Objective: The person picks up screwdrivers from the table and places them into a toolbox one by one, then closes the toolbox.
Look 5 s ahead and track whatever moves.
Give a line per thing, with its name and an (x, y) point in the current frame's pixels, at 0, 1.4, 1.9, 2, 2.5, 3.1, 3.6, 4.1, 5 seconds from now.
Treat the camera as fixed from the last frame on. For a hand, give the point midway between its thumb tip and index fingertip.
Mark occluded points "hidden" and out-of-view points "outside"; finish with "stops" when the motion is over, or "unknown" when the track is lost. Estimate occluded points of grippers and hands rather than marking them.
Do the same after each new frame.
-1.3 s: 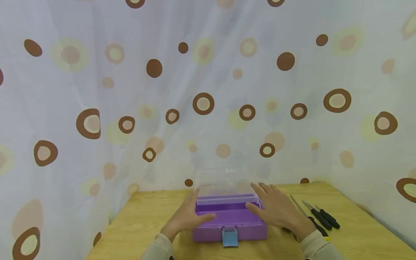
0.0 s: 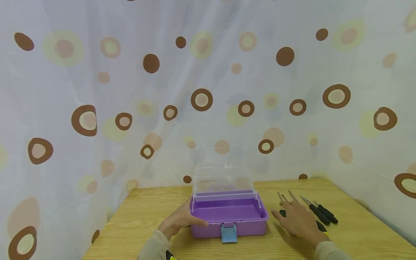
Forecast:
stubby dark green screwdriver: (283, 213) (283, 214) (282, 213) (282, 212) (283, 205) (278, 200) (272, 197) (268, 196) (256, 197)
right hand: (276, 203) (282, 212) (282, 212) (282, 211) (282, 204) (281, 196) (277, 192) (273, 192) (261, 193)

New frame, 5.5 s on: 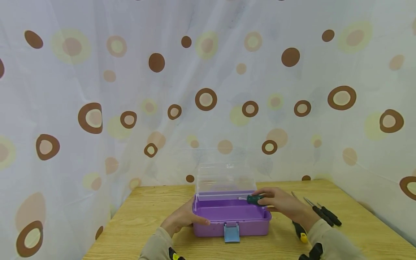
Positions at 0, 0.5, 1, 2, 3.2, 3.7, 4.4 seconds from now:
stubby dark green screwdriver: (253, 199) (251, 214) stops
right hand: (258, 195) (256, 194) (258, 192) (265, 193) (280, 200) (287, 205) (293, 212)

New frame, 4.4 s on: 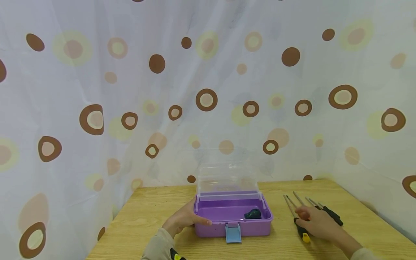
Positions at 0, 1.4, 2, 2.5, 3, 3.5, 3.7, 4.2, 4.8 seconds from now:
black and yellow screwdriver: (298, 224) (297, 222) (297, 216) (299, 207) (301, 203) (302, 198) (301, 195) (299, 191) (291, 188)
right hand: (295, 212) (298, 228) (301, 223) (301, 208) (304, 202) (308, 197) (308, 193) (310, 188) (303, 184)

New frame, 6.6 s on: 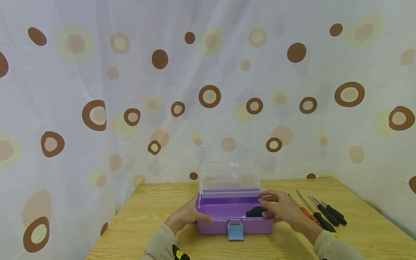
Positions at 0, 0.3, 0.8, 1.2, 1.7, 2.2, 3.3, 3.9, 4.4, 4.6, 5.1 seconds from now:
right hand: (262, 196) (264, 194) (270, 193) (274, 192) (286, 192) (296, 194) (307, 213) (308, 218) (310, 218) (311, 218) (313, 209)

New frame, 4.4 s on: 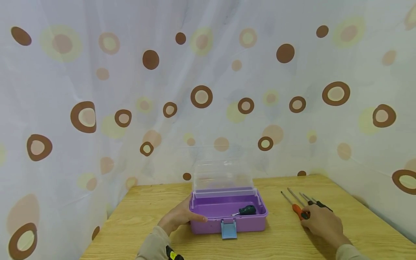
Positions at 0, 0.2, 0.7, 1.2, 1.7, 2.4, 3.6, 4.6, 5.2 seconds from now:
orange and black screwdriver: (298, 210) (299, 210) (298, 205) (301, 198) (300, 194) (293, 188) (259, 194) (241, 206) (245, 213)
right hand: (301, 214) (301, 214) (304, 205) (307, 195) (308, 192) (305, 187) (272, 186) (250, 196) (252, 196)

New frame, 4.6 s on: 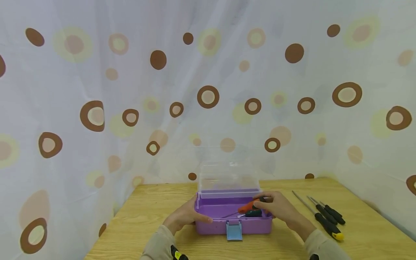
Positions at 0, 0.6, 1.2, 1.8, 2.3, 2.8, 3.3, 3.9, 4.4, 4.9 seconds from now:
orange and black screwdriver: (247, 207) (251, 215) hidden hidden hidden hidden hidden hidden hidden hidden
right hand: (256, 198) (258, 198) (257, 197) (257, 197) (262, 197) (273, 196) (288, 197) (304, 199) (315, 203) unknown

